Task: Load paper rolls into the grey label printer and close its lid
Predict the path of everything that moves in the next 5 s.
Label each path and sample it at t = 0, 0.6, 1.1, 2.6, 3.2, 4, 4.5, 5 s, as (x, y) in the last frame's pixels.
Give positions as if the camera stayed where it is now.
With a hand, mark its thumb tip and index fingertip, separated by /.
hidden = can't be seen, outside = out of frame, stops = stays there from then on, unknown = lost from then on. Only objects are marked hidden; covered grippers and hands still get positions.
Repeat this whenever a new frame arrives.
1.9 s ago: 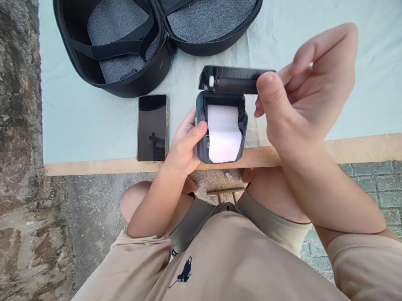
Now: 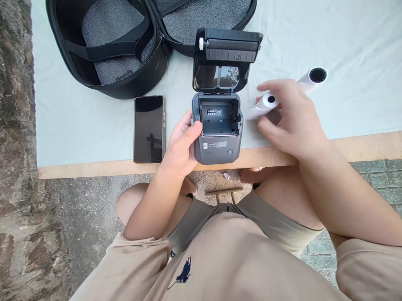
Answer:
thin paper roll with wide black core: (311, 80) (303, 84) hidden (218, 128) (220, 132) (220, 149) (212, 163) (217, 160)
left hand: (200, 118)/(212, 109) (201, 117)/(213, 109) (203, 117)/(214, 111) (219, 145)/(203, 104) (219, 148)/(202, 103) (211, 141)/(203, 104) (205, 138)/(208, 110) (214, 138)/(209, 109)
right hand: (263, 121)/(254, 94) (276, 101)/(286, 73) unknown

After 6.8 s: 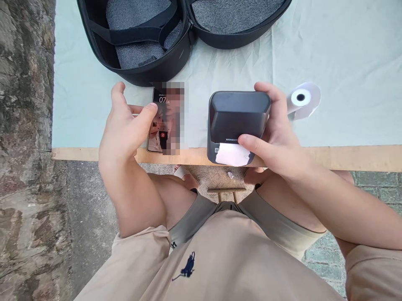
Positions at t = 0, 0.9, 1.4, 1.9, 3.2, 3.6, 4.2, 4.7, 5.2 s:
left hand: (149, 117)/(119, 86) (158, 123)/(141, 98) (176, 128)/(149, 98) (153, 113)/(127, 86) (155, 130)/(148, 108) (157, 129)/(148, 111) (166, 136)/(150, 112) (140, 119)/(141, 102) (163, 142)/(153, 117)

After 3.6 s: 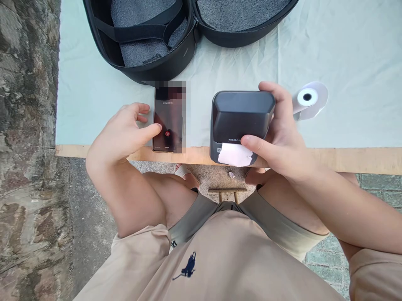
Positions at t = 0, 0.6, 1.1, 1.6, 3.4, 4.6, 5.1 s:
left hand: (160, 127)/(151, 109) (169, 135)/(153, 110) (143, 117)/(145, 100) (166, 140)/(156, 115) (171, 151)/(157, 95) (174, 138)/(164, 94) (177, 150)/(158, 96)

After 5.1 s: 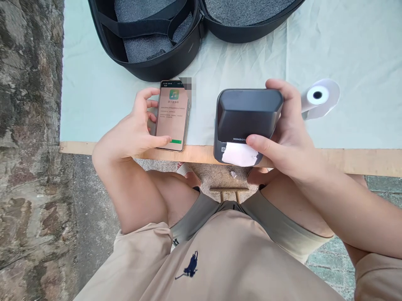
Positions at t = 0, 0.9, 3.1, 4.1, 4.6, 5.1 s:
grey label printer: (246, 125) (247, 126) (251, 119) (252, 121) (254, 120) (256, 114)
thin paper roll with wide black core: (241, 154) (241, 154) (242, 150) (243, 152) (243, 151) (248, 148)
left hand: (180, 149)/(162, 93) (168, 137)/(156, 92) (178, 143)/(162, 98) (178, 118)/(155, 81) (171, 84)/(176, 74) (209, 93)/(250, 97)
right hand: (245, 138)/(264, 86) (245, 139)/(264, 87) (248, 137)/(273, 78) (247, 138)/(274, 78) (251, 137)/(276, 76) (256, 132)/(292, 45)

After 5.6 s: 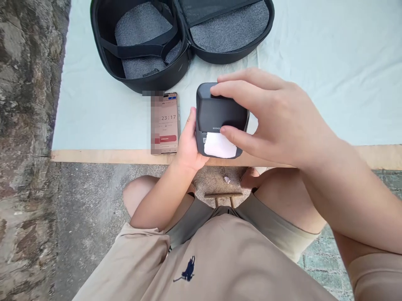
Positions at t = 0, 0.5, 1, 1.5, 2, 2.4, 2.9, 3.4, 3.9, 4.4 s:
white paper roll with small core: (276, 107) (276, 107) (276, 107) (276, 107) (276, 107) (276, 107) (276, 107) (273, 108) (287, 81) (236, 99)
thin paper roll with wide black core: (220, 145) (223, 141) (226, 114) (227, 114) (297, 84) (370, 52) (315, 85) (323, 80) stops
left hand: (193, 103)/(219, 104) (194, 103)/(221, 104) (198, 106)/(221, 105) (205, 109)/(223, 107) (199, 106)/(222, 108) (195, 104)/(222, 101) (196, 103)/(226, 103) (198, 103)/(225, 104) (200, 102)/(225, 101) (211, 108)/(226, 107)
right hand: (227, 129)/(206, 100) (228, 123)/(220, 86) (246, 82)/(244, 91) (240, 109)/(232, 103) unknown

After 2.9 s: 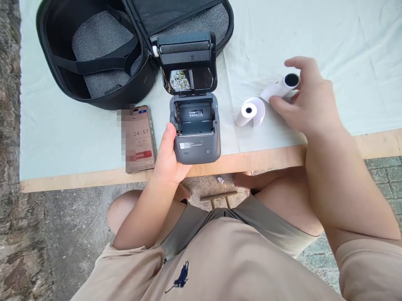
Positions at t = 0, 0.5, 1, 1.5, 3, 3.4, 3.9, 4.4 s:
white paper roll with small core: (246, 113) (246, 113) (247, 91) (203, 111) (202, 130) (203, 150) (198, 158) (200, 156)
left hand: (163, 119)/(194, 116) (165, 119)/(193, 117) (166, 119)/(193, 113) (179, 124)/(195, 120) (199, 151)/(194, 124) (199, 150)/(192, 121) (181, 130)/(194, 121) (164, 120)/(192, 116)
right hand: (275, 102)/(288, 62) (239, 125)/(230, 100) (239, 112)/(254, 53) (209, 114)/(201, 112) (219, 92)/(233, 27) (204, 130)/(201, 117) (194, 141)/(193, 109) (202, 135)/(191, 104)

